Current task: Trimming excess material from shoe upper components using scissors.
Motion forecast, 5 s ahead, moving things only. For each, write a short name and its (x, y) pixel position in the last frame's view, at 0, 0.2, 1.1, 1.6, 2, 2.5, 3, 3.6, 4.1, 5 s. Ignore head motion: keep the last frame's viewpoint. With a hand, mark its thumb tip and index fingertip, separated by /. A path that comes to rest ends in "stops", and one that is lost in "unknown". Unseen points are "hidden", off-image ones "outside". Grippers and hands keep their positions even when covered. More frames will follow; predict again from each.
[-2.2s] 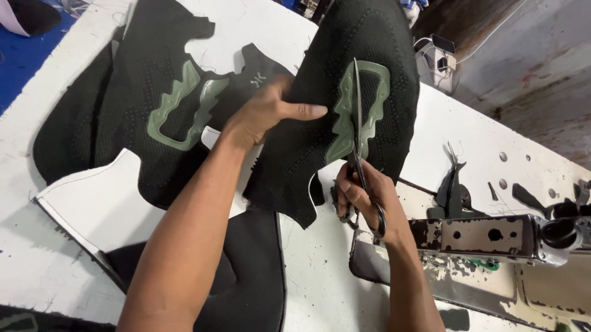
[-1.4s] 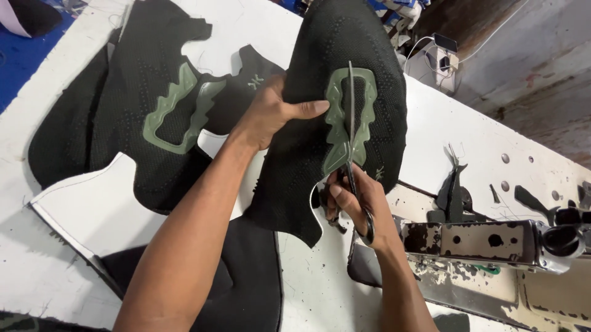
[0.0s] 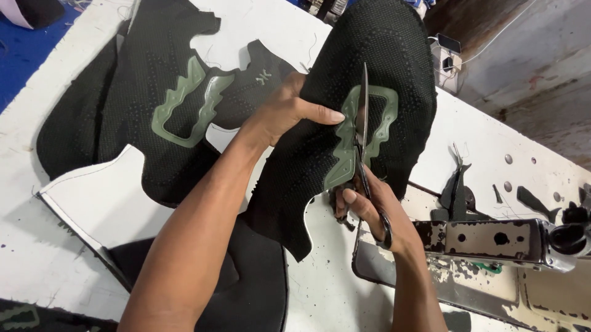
large black-handled scissors: (360, 164) (359, 165) (369, 159) (362, 162) (368, 158) (365, 157) (370, 111) (358, 108) (354, 109) (373, 105)
black shoe upper with green trim: (356, 129) (351, 128) (357, 129) (353, 128) (357, 134) (358, 138) (355, 131) (363, 137) (360, 138) (378, 141)
left hand: (335, 120)/(343, 93) (335, 119)/(342, 86) (347, 109)/(348, 99) (337, 108)/(339, 97) (344, 115)/(345, 102) (344, 112)/(346, 99) (343, 100)/(345, 90) (347, 105)/(345, 80) (337, 97)/(335, 82) (335, 95)/(333, 74)
right hand: (350, 195)/(341, 190) (344, 184)/(340, 186) (349, 186)/(339, 179) (346, 182)/(342, 183) (353, 183)/(346, 178) (347, 184)/(345, 163) (356, 171)/(354, 152) (345, 190)/(345, 184) (349, 182)/(350, 161) (347, 165)/(340, 161)

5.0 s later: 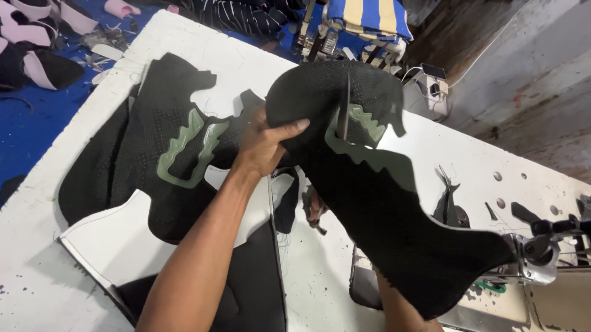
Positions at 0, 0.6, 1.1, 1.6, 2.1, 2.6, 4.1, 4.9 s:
large black-handled scissors: (344, 129) (350, 124) (345, 139) (344, 134) (342, 144) (334, 144) (346, 123) (335, 119)
black shoe upper with green trim: (351, 161) (357, 147) (357, 162) (354, 152) (350, 157) (346, 153) (329, 130) (320, 125)
left hand: (305, 125)/(303, 106) (307, 130)/(307, 116) (304, 135)/(303, 107) (306, 134)/(305, 110) (312, 144)/(319, 114) (308, 138)/(310, 120) (318, 130)/(317, 117) (308, 121)/(304, 109)
right hand: (326, 187)/(321, 184) (330, 185)/(328, 193) (324, 192)/(324, 205) (328, 191)/(329, 197) (323, 209)/(320, 200) (335, 209)/(335, 206) (336, 195)/(332, 202) (327, 193)/(326, 205)

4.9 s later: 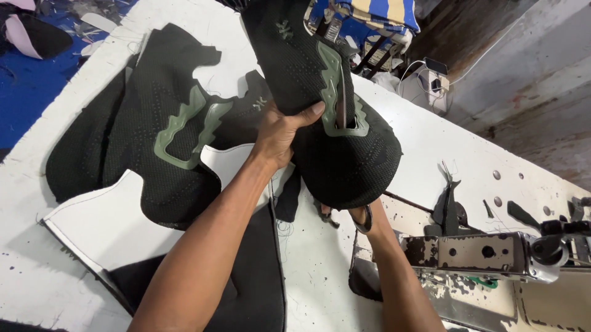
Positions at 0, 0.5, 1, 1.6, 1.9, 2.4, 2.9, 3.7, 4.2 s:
large black-handled scissors: (344, 111) (355, 117) (346, 118) (350, 118) (354, 119) (351, 120) (361, 131) stops
black shoe upper with green trim: (332, 115) (338, 120) (334, 121) (338, 120) (341, 119) (340, 120) (345, 132) (346, 132) (351, 134)
left hand: (322, 110)/(317, 97) (329, 114)/(325, 97) (324, 109)/(320, 91) (321, 104)/(317, 92) (326, 108)/(319, 93) (323, 107)/(318, 90) (333, 116)/(330, 98) (331, 116)/(329, 99) (331, 118)/(328, 106)
right hand: (331, 185)/(329, 196) (341, 187)/(338, 200) (343, 192)/(341, 193) (338, 193)/(335, 193) (338, 190)/(333, 190) (347, 188)/(345, 181) (352, 194)/(348, 187) (363, 222)/(358, 215) (374, 222)/(368, 215)

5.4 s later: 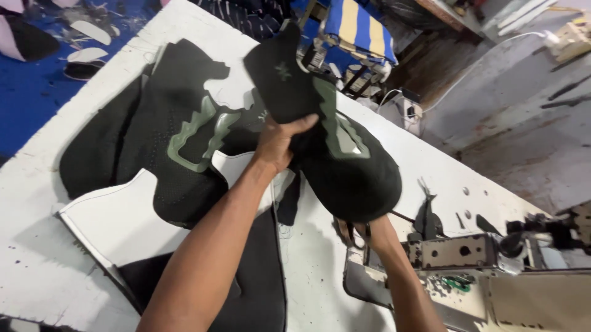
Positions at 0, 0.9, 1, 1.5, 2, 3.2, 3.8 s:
large black-handled scissors: (353, 232) (388, 205) (385, 198) (378, 185) (383, 182) (359, 217) (366, 221)
black shoe upper with green trim: (332, 138) (334, 157) (334, 160) (333, 162) (335, 164) hidden hidden
black shoe upper with green trim: (192, 134) (192, 134) (192, 134) (192, 134) (192, 134) (192, 134) (212, 130)
left hand: (315, 121)/(312, 102) (331, 134)/(332, 113) (334, 140)/(334, 119) (334, 144)/(332, 117) (335, 146)/(330, 116) (306, 122)/(289, 100) (302, 113)/(272, 89)
right hand: (351, 206)/(349, 204) (391, 230)/(375, 230) (384, 220)/(371, 222) (378, 207)/(367, 209) (379, 204)/(375, 212) (350, 240)/(340, 242) (355, 240)/(346, 246)

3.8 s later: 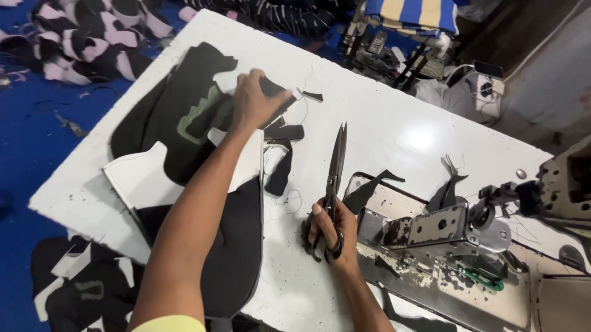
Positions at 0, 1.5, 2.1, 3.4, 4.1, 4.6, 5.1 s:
large black-handled scissors: (331, 189) (359, 197) (348, 194) (335, 159) (322, 108) (326, 111) (331, 112)
black shoe upper with green trim: (196, 113) (284, 80) (295, 127) (261, 60) (260, 66) (266, 69) (268, 69)
left hand: (287, 93)/(260, 74) (312, 21)/outside (277, 149)/(241, 124) (271, 91)/(276, 80) (288, 102)/(295, 90) stops
right hand: (315, 206)/(314, 213) (343, 206)/(334, 209) (329, 203)/(324, 211) (337, 187)/(325, 188) (316, 174)/(322, 171) (313, 169)/(315, 182) (311, 159)/(313, 172)

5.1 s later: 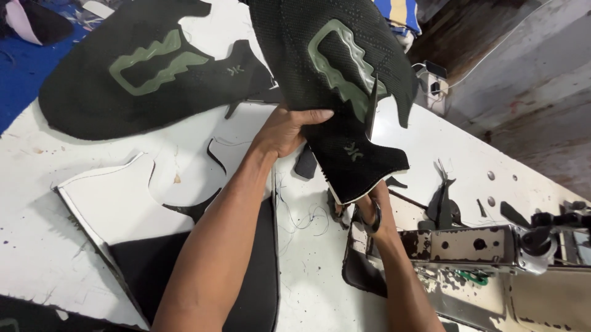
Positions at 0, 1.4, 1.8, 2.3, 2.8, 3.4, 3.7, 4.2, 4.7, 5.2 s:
large black-handled scissors: (370, 124) (368, 138) (365, 153) (366, 153) (365, 154) (366, 155) (365, 152) (365, 162) (370, 172) (377, 167)
black shoe upper with green trim: (340, 76) (352, 80) (345, 84) (352, 92) (346, 87) (350, 93) (352, 94) (350, 101) (362, 111) (375, 116)
left hand: (327, 112)/(331, 96) (332, 117)/(334, 99) (317, 111)/(324, 96) (320, 118)/(329, 107) (315, 111)/(321, 90) (318, 110)/(296, 85) (317, 113)/(321, 90) (321, 112)/(326, 105) (332, 121)/(336, 98) (341, 127)/(350, 96)
right hand: (347, 177)/(338, 187) (357, 185)/(354, 191) (359, 184)/(347, 175) (367, 187)/(350, 178) (370, 188)/(350, 174) (366, 187)/(351, 176) (368, 186)/(350, 178) (358, 189)/(355, 193) (363, 199)/(360, 204) (370, 198)/(365, 197)

